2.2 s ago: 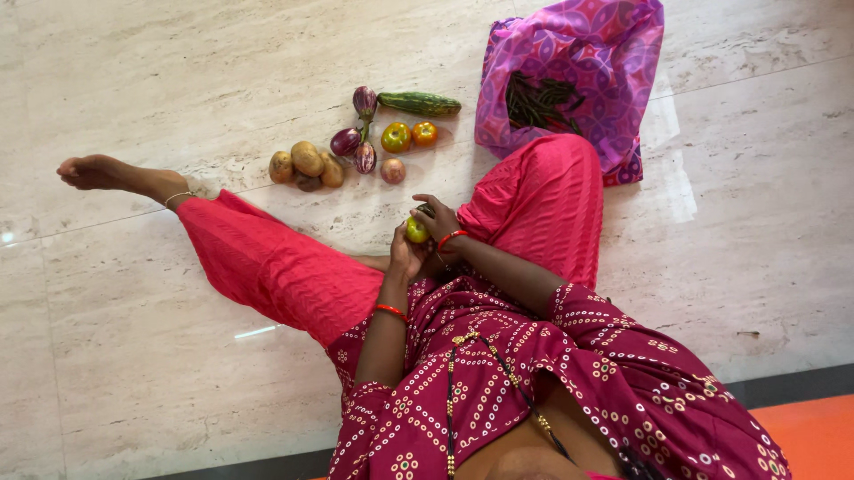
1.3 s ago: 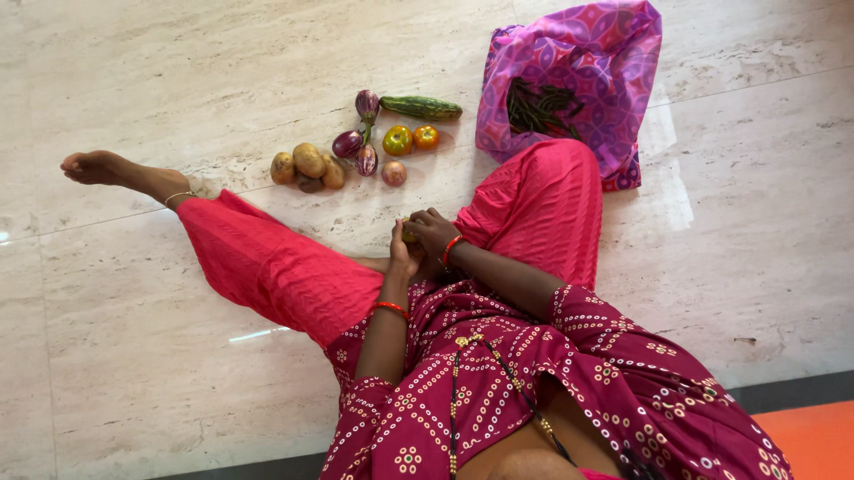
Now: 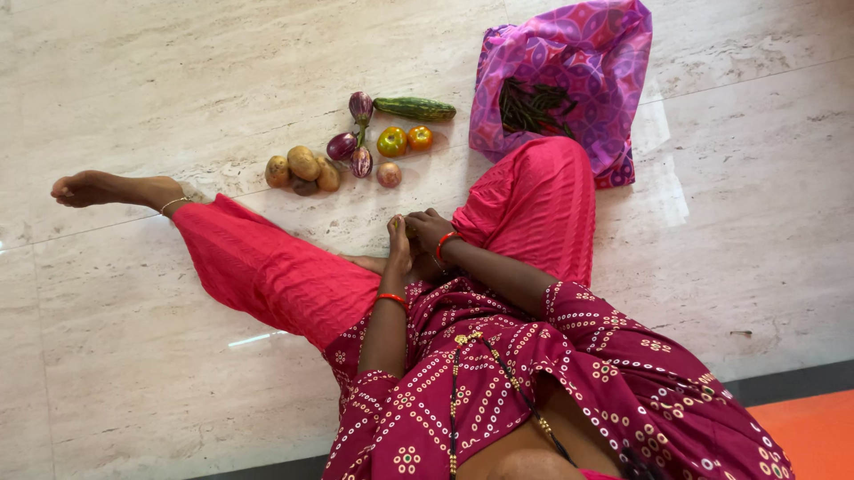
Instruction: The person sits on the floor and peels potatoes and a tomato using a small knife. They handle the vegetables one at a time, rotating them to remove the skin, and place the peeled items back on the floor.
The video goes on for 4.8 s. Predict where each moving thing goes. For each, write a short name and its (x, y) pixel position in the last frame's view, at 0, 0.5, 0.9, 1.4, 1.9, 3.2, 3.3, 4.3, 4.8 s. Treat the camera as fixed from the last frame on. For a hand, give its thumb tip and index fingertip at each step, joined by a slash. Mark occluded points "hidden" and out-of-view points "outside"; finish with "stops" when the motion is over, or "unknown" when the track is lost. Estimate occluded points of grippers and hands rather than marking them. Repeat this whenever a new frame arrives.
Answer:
left hand: (398, 212)/(400, 209) (407, 213)/(399, 209) (388, 213)/(404, 213) (397, 211)/(404, 209) (403, 217)/(419, 223) (397, 214)/(400, 216) (397, 212)/(400, 216) (403, 220)/(397, 207) (400, 216)/(414, 214)
right hand: (420, 236)/(404, 219) (419, 239)/(410, 212) (413, 234)/(398, 220) (407, 223)/(396, 207) (412, 211)/(405, 208) (405, 230)/(402, 202) (407, 227)/(404, 198) (405, 240)/(402, 219) (414, 207)/(420, 211)

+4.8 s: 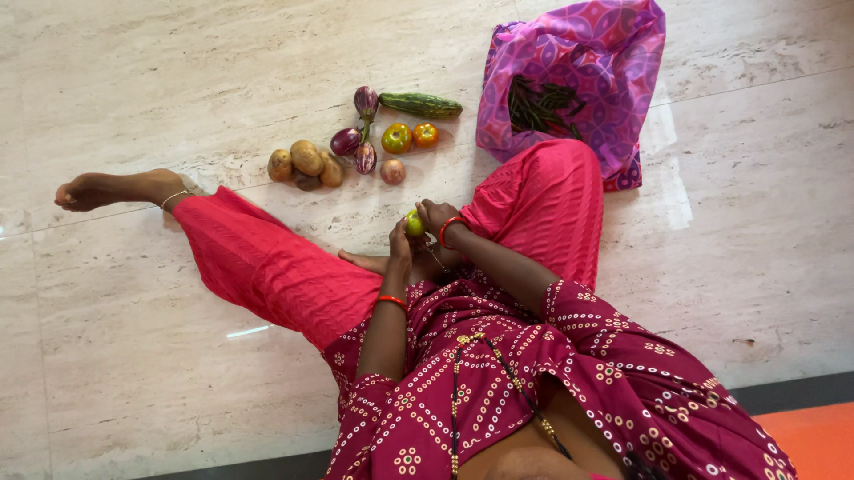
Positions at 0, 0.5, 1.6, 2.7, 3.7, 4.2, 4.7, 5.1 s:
small green tomato: (415, 224) (414, 222) (423, 226) (426, 163) (438, 164) stops
small dark checked cloth: (422, 212) (418, 218) (423, 218) (492, 156) (477, 164) (478, 164) (573, 129) hidden
small pink onion: (392, 172) (392, 172) (392, 172) hidden (402, 169) (397, 180) (396, 191) (409, 175)
left hand: (404, 213)/(417, 212) (413, 210)/(408, 216) (410, 229)/(407, 217) (433, 170)/(408, 146) (440, 179)/(409, 156) (409, 190)/(393, 171) (409, 200)/(392, 180) (509, 171)/(528, 140)
right hand: (418, 204)/(423, 208) (418, 212)/(413, 206) (422, 215)/(420, 208) (504, 145)/(499, 137) (484, 152)/(480, 146) (482, 152)/(478, 146) (573, 104)/(582, 109) (632, 185)/(637, 168)

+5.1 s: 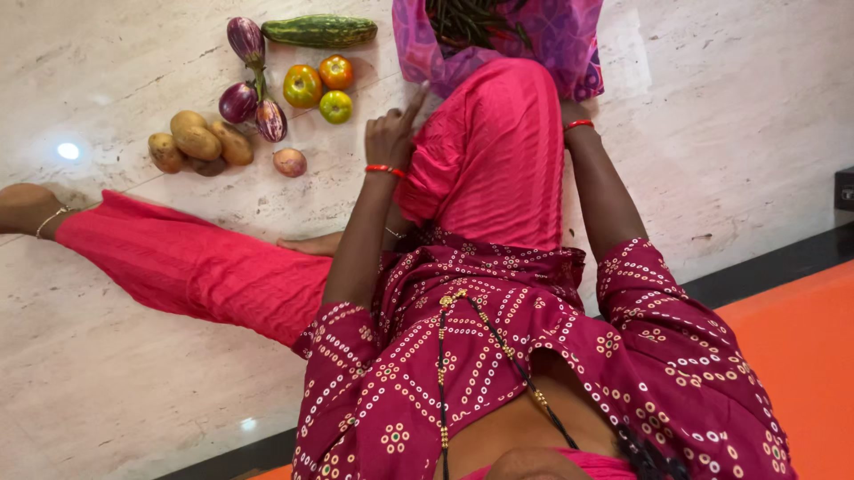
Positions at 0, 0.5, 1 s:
purple patterned bag of green chilies: (499, 29) (489, 2) (485, 9)
left hand: (410, 126)/(420, 89) (411, 37)/(402, 14) (431, 59)/(405, 25)
right hand: (547, 111)/(550, 89) (564, 15)/(555, 1) (560, 110)/(565, 103)

